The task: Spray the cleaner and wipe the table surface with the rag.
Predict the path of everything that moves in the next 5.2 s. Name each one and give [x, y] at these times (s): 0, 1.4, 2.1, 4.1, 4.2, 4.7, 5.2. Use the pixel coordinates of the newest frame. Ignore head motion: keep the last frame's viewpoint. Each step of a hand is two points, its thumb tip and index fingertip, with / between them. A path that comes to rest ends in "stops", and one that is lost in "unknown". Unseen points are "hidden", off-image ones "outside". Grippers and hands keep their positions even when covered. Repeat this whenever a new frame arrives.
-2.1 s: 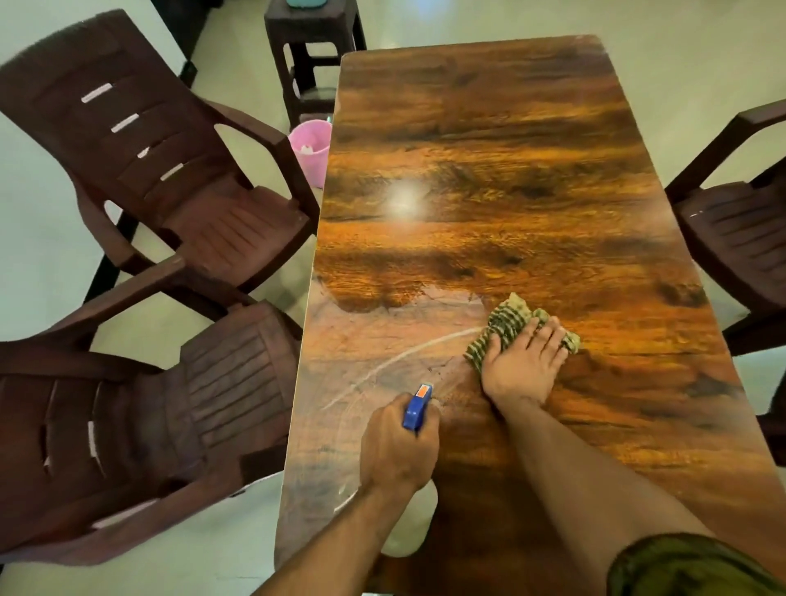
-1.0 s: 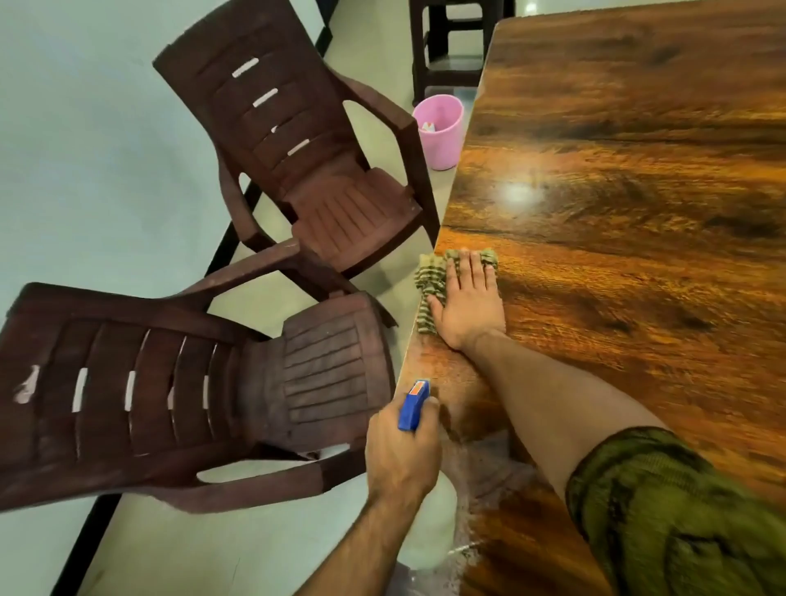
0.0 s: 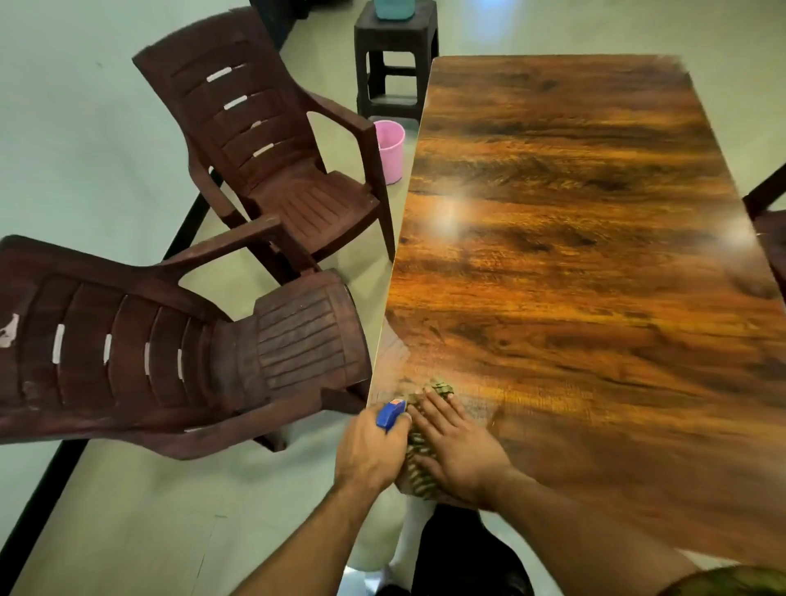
spray bottle with blue nozzle: [391, 414] [363, 386] [374, 418] [423, 432] [426, 427] [442, 401] [443, 391]
green striped rag: [424, 442] [377, 341] [406, 412] [461, 430] [465, 417] [473, 384] [475, 373]
left hand: [405, 411]/[400, 430] [375, 379]/[368, 401] [389, 414]/[382, 431] [430, 431]/[426, 434] [434, 425]/[430, 428] [450, 404]/[445, 402] [449, 391]/[446, 393]
right hand: [416, 451]/[415, 404] [373, 357]/[380, 319] [367, 487]/[367, 437] [458, 427]/[455, 432] [464, 417]/[459, 421] [470, 386]/[474, 379] [478, 390]/[482, 367]

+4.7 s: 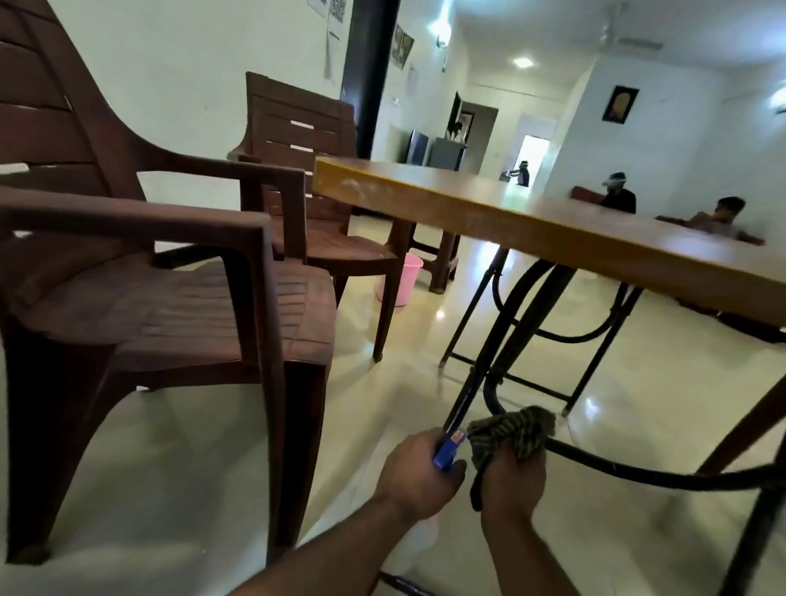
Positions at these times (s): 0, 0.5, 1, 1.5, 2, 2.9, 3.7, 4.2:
spray bottle with blue nozzle: [447, 452] [455, 425] [437, 439] [421, 460] [403, 497] [357, 550] [348, 563] [359, 548]
green striped rag: [508, 437] [528, 380] [459, 390] [444, 430] [433, 455] [389, 544] [379, 563] [389, 501]
left hand: [463, 462]/[452, 459] [469, 423]/[460, 432] [448, 440]/[438, 456] [434, 462]/[431, 470] [413, 499]/[407, 511] [371, 558]/[356, 568] [362, 566]/[354, 567] [376, 547]/[368, 552]
right hand: [504, 437]/[509, 429] [532, 411]/[538, 378] [481, 432]/[457, 386] [448, 472]/[425, 430] [451, 484]/[419, 446] [401, 560]/[390, 518] outside/[361, 569] [369, 534]/[403, 495]

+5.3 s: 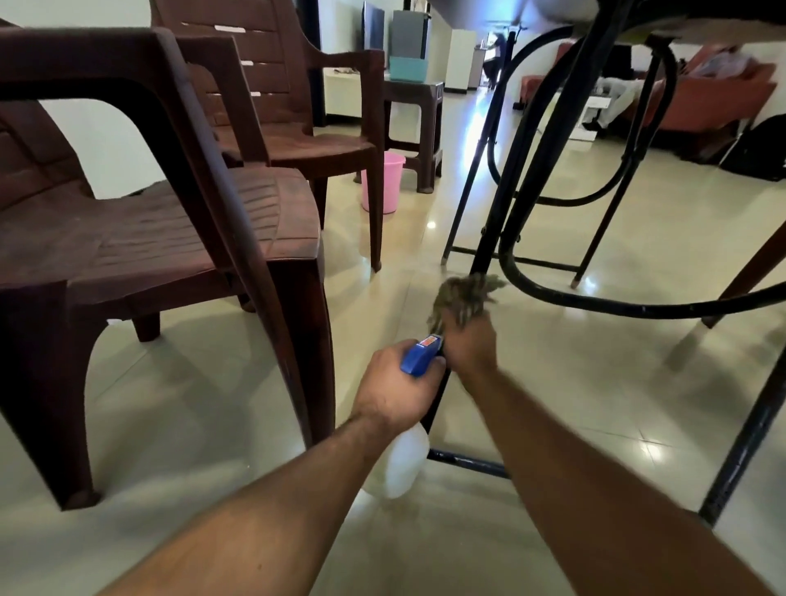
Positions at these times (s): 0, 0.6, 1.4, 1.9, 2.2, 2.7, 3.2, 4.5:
spray bottle with blue nozzle: [420, 356] [479, 414] [633, 521] [572, 514] [518, 497] [456, 472] [406, 473] [693, 514]
green striped rag: [463, 300] [591, 423] [658, 502] [594, 499] [575, 488] [485, 477] [466, 466] [726, 513]
left hand: [437, 357]/[425, 374] [489, 420]/[474, 432] [647, 526]/[639, 540] [587, 520]/[584, 529] [528, 502]/[520, 515] [468, 475]/[461, 484] [418, 473]/[410, 483] [714, 520]/[696, 529]
right hand: [444, 308]/[447, 317] [602, 429]/[585, 426] [664, 544]/[647, 486] [620, 536]/[609, 476] [574, 512]/[585, 471] [509, 495]/[496, 459] [480, 483]/[472, 459] [694, 517]/[706, 510]

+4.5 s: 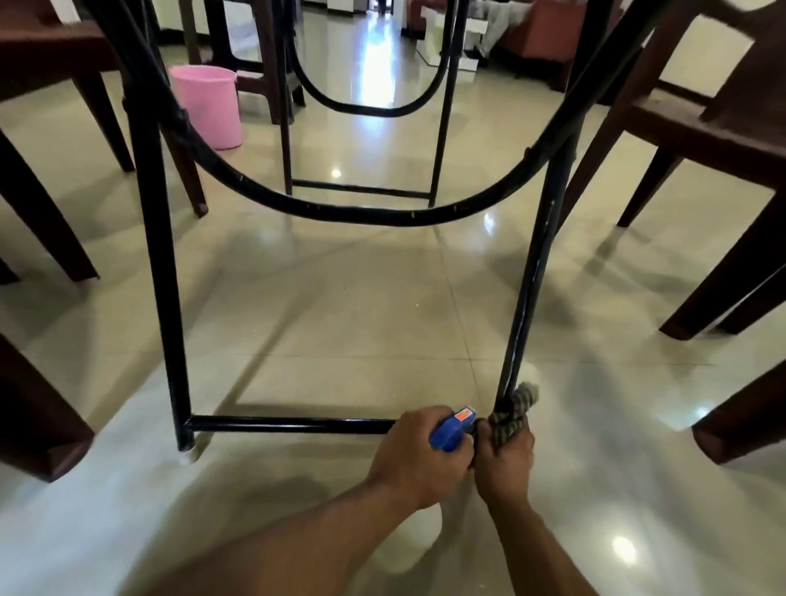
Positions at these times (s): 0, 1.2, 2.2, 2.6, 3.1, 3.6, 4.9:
spray bottle with blue nozzle: [452, 430] [477, 294] [483, 210] [481, 226] [445, 276] [429, 297] hidden
green striped rag: [511, 415] [550, 273] [582, 149] [569, 151] [521, 301] [485, 455] hidden
left hand: [470, 432]/[453, 446] [491, 303]/[481, 323] [505, 215]/[495, 236] [507, 225]/[498, 248] [464, 282]/[451, 304] [442, 305]/[432, 323] unknown
right hand: [483, 426]/[497, 415] [533, 281]/[538, 279] [545, 171]/[560, 150] [518, 190]/[588, 127] [503, 306]/[525, 302] [492, 454]/[496, 449] unknown

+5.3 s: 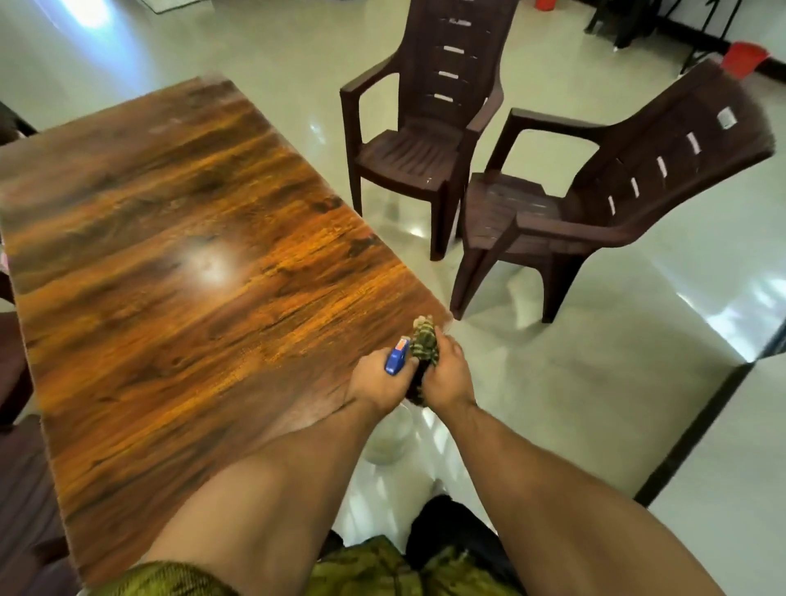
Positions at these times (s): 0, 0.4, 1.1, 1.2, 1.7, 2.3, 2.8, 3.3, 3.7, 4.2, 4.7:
spray bottle with blue nozzle: [397, 358] [393, 277] [348, 214] [348, 208] [305, 168] [239, 84] [181, 48] [123, 37] [95, 50] [112, 92] [179, 143]
green striped rag: [422, 350] [419, 324] [372, 247] [373, 246] [338, 208] [269, 124] [217, 90] [171, 86] [145, 82] [111, 95] [158, 150]
left hand: [417, 358]/[403, 374] [407, 271]/[399, 295] [360, 204]/[365, 224] [356, 200]/[363, 215] [309, 160]/[319, 169] [243, 79]/[250, 85] [184, 41]/[193, 51] [125, 33]/[134, 39] [93, 49]/[104, 47] [114, 93]/[115, 86] [176, 143]/[179, 141]
right hand: [432, 370]/[433, 330] [427, 346]/[431, 306] [393, 259]/[361, 251] [389, 250]/[355, 237] [351, 204]/[316, 195] [279, 122]/[244, 115] [225, 85]/[203, 81] [173, 86]/[160, 93] [140, 78]/[133, 90] [102, 92]/[97, 106] [159, 149]/[159, 162]

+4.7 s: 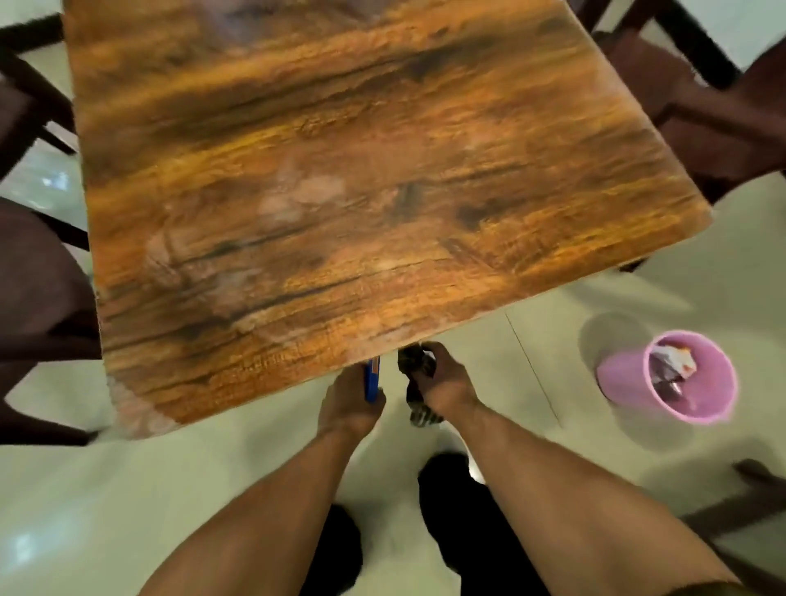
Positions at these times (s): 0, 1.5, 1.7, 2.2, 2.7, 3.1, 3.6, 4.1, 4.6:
spray bottle with blue nozzle: [371, 381] [290, 297] [291, 307] [293, 314] [291, 325] [287, 331] [294, 347] [293, 344] [285, 346]
green striped rag: [419, 381] [282, 257] [289, 271] [279, 274] [284, 266] [294, 289] [306, 310] [305, 308] [307, 319]
left hand: [377, 388]/[369, 384] [297, 295]/[294, 303] [300, 303]/[300, 308] [301, 308]/[303, 316] [297, 323]/[298, 330] [294, 328]/[294, 338] [301, 345]/[300, 349] [300, 341]/[299, 347] [292, 344]/[290, 350]
right hand: [412, 368]/[419, 347] [314, 271]/[274, 259] [321, 281]/[283, 274] [293, 276]/[266, 262] [301, 276]/[274, 258] [307, 303]/[283, 286] [317, 328]/[297, 311] [320, 324]/[303, 307] [313, 335]/[295, 325]

